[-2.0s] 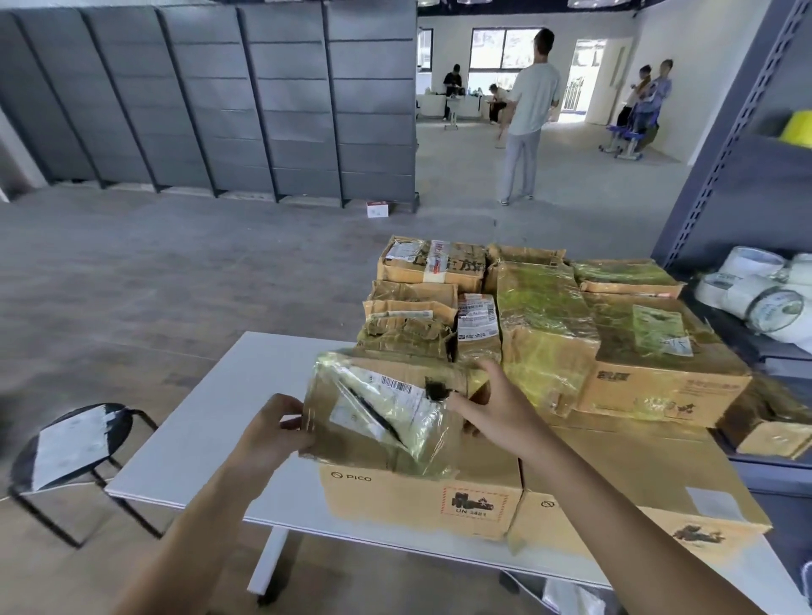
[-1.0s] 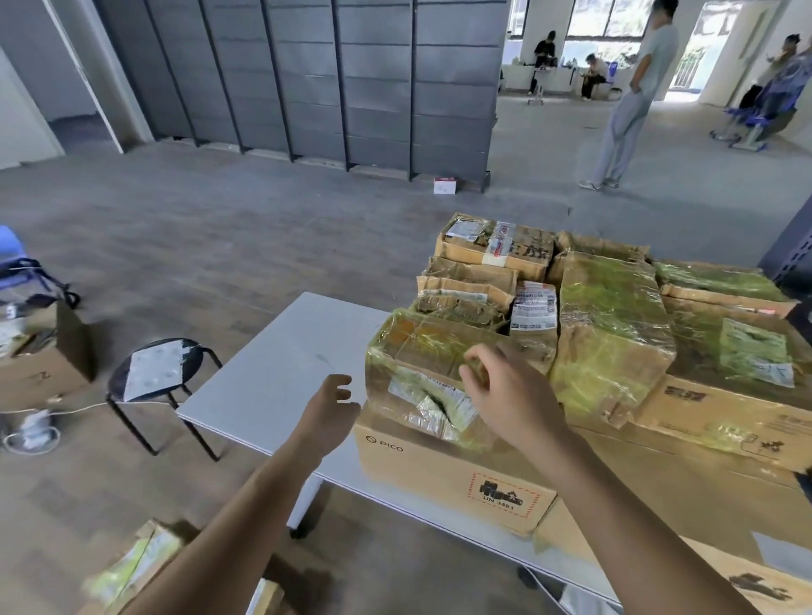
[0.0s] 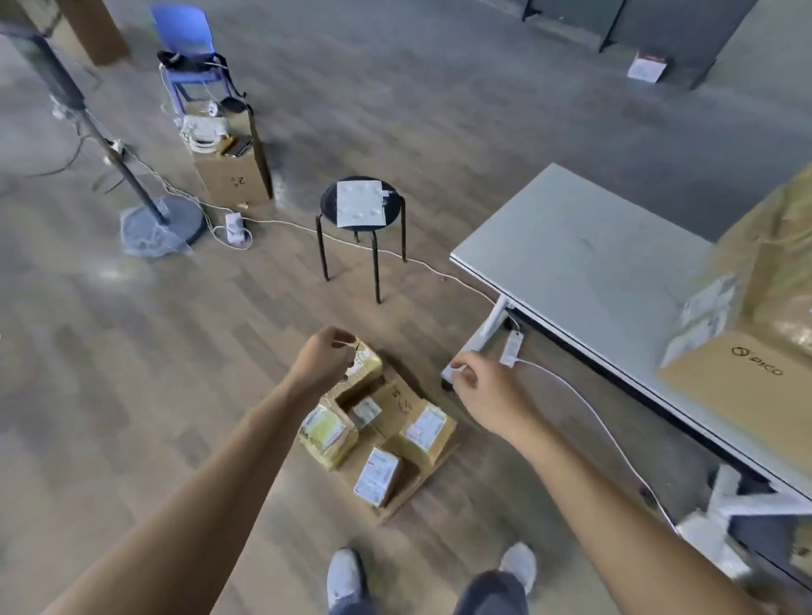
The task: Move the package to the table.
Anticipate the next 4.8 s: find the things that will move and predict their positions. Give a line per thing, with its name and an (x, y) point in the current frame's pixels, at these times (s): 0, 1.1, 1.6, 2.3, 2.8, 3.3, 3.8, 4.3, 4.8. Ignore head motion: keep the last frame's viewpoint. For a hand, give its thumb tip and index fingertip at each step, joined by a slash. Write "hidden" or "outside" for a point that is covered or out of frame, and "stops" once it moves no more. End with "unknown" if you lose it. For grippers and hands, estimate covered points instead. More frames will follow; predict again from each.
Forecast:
box with diagonally slit yellow label: (358, 368) (345, 367) (374, 307) (675, 374) outside outside outside outside outside
left hand: (346, 352)/(354, 341) (326, 380)/(325, 377) (344, 303)/(330, 294) (648, 338)/(612, 347) outside outside outside outside outside
right hand: (455, 370)/(450, 368) (370, 360)/(377, 355) (400, 305)/(414, 315) outside outside outside outside outside outside

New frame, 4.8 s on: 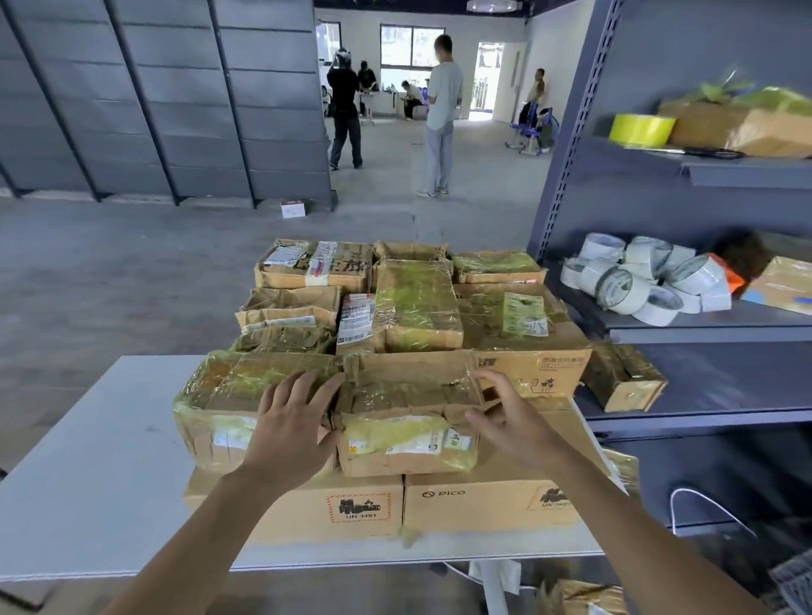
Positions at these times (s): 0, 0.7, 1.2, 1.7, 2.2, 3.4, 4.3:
left hand: (341, 427)/(338, 372) (313, 458)/(316, 415) outside/(140, 606) unknown
right hand: (460, 415)/(463, 376) (467, 406)/(460, 394) (299, 545)/(282, 521) outside outside outside outside

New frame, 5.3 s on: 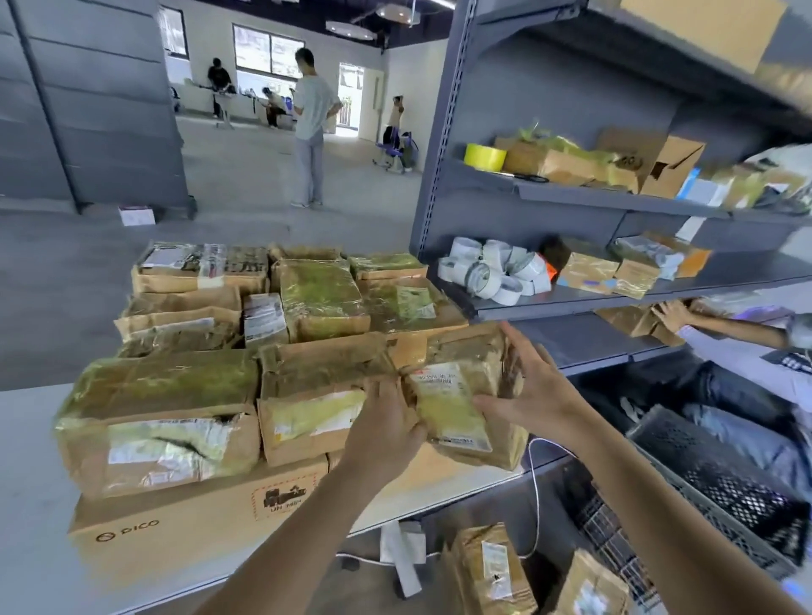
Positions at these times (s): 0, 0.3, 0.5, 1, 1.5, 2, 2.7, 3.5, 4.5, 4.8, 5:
small crumpled yellow-taped box: (463, 397) (460, 372) (460, 351) (446, 368) (429, 376) (421, 383) (427, 376) stops
left hand: (429, 415)/(407, 384) (447, 399)/(423, 388) (460, 380)/(436, 382) (439, 376)/(434, 351) (395, 346)/(384, 332) (402, 358)/(390, 339) (396, 382)/(394, 366) (276, 534)/(272, 479) outside outside outside
right hand: (470, 402)/(499, 315) (470, 359)/(476, 298) (490, 328)/(490, 305) (499, 353)/(467, 342) (450, 352)/(454, 355) (451, 339)/(446, 339) (456, 332)/(448, 330) (339, 463)/(322, 463) outside outside outside

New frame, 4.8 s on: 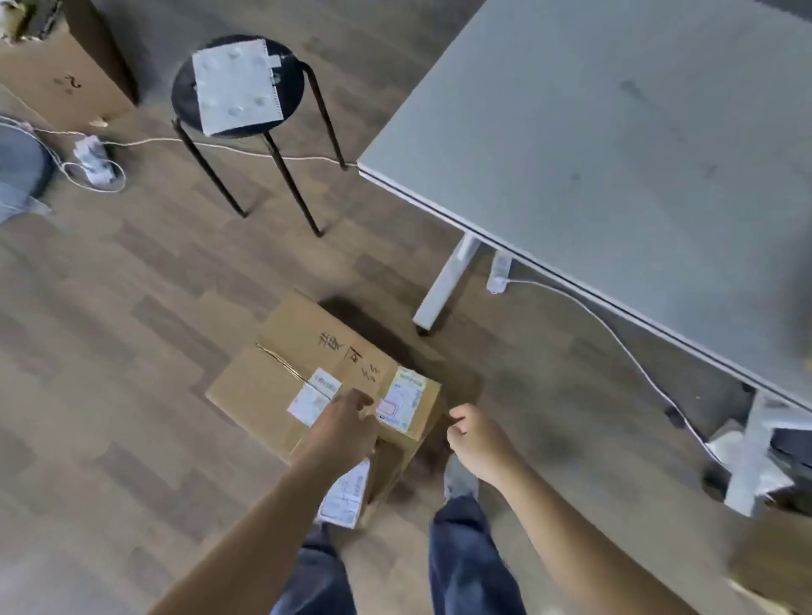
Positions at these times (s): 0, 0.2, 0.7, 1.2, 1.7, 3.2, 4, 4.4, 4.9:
brown box with red-stamped label: (407, 403) (407, 403) (402, 402) (619, 493) hidden hidden hidden hidden hidden
left hand: (363, 417)/(372, 400) (366, 405)/(370, 389) (376, 417)/(374, 405) (607, 564)/(588, 538) unknown
right hand: (454, 425)/(448, 415) (441, 435)/(444, 426) (408, 424)/(412, 420) (685, 543)/(704, 540) unknown

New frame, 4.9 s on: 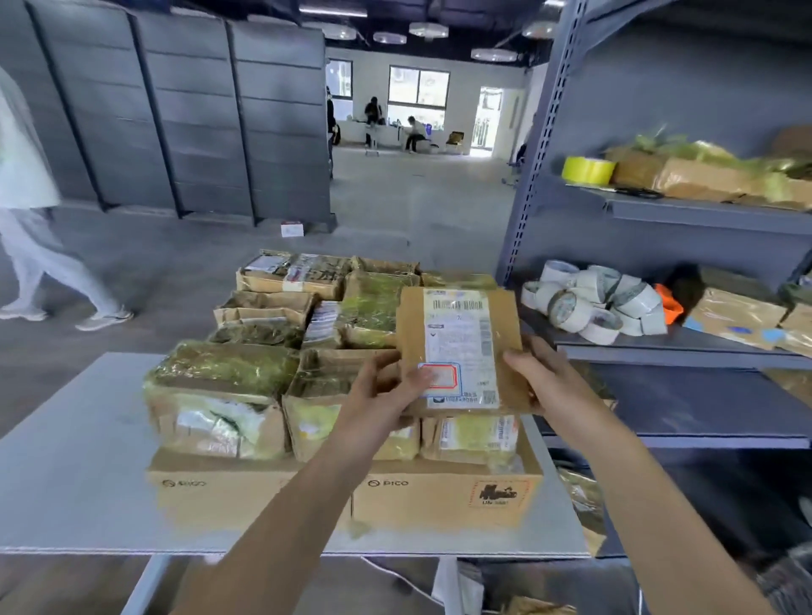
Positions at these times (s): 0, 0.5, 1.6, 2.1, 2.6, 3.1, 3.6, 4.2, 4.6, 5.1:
small crumpled yellow-taped box: (472, 434) (472, 434) (472, 434) (472, 434) (472, 434) (472, 434) (472, 434) (467, 408) (468, 405) (461, 403)
brown box with red-stamped label: (461, 351) (418, 367) (283, 263) (262, 261) (286, 253) (356, 257) (435, 269) (552, 346) (550, 401) (533, 405)
left hand: (434, 371)/(412, 354) (368, 377)/(368, 354) (229, 329)/(205, 347) (200, 342)/(193, 350) (198, 333)/(189, 338) (309, 319)/(310, 321) (337, 290)/(343, 285) (454, 418)/(468, 378) (455, 409)/(469, 380) (451, 411)/(461, 382)
right hand: (502, 354)/(497, 327) (470, 361)/(474, 352) (333, 253)/(331, 274) (311, 252)/(313, 271) (340, 244)/(333, 262) (408, 249)/(391, 258) (478, 251)/(464, 263) (557, 306)/(569, 336) (525, 363)/(573, 378) (499, 364)/(549, 370)

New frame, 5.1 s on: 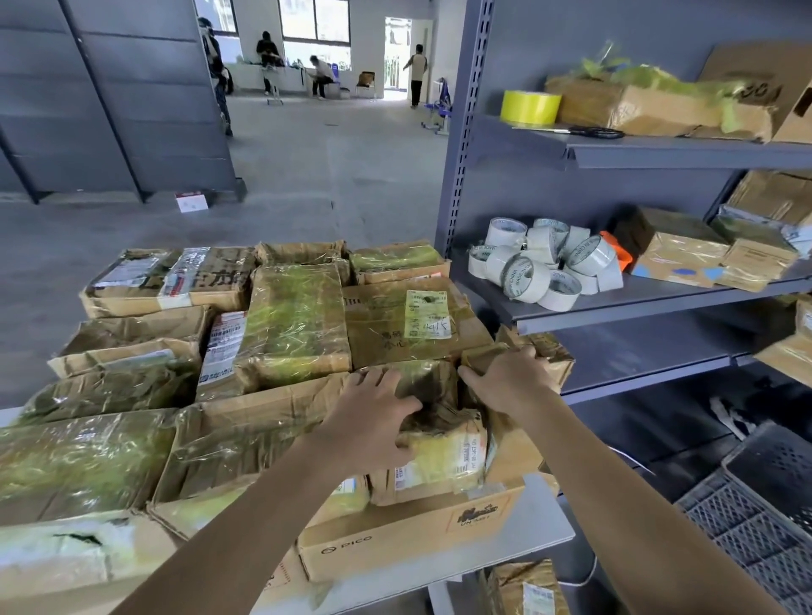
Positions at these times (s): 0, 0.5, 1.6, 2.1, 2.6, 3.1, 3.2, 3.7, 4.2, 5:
small crumpled yellow-taped box: (425, 431) (424, 430) (447, 422) stops
small box with white label and yellow tag: hidden hidden hidden outside outside outside outside outside outside (91, 356)
left hand: (414, 445)/(420, 400) (436, 429)/(423, 391) (8, 585)/(37, 552) unknown
right hand: (462, 367)/(517, 361) (489, 357)/(502, 333) (100, 496)/(100, 470) outside outside outside outside outside outside (97, 372)/(126, 288)

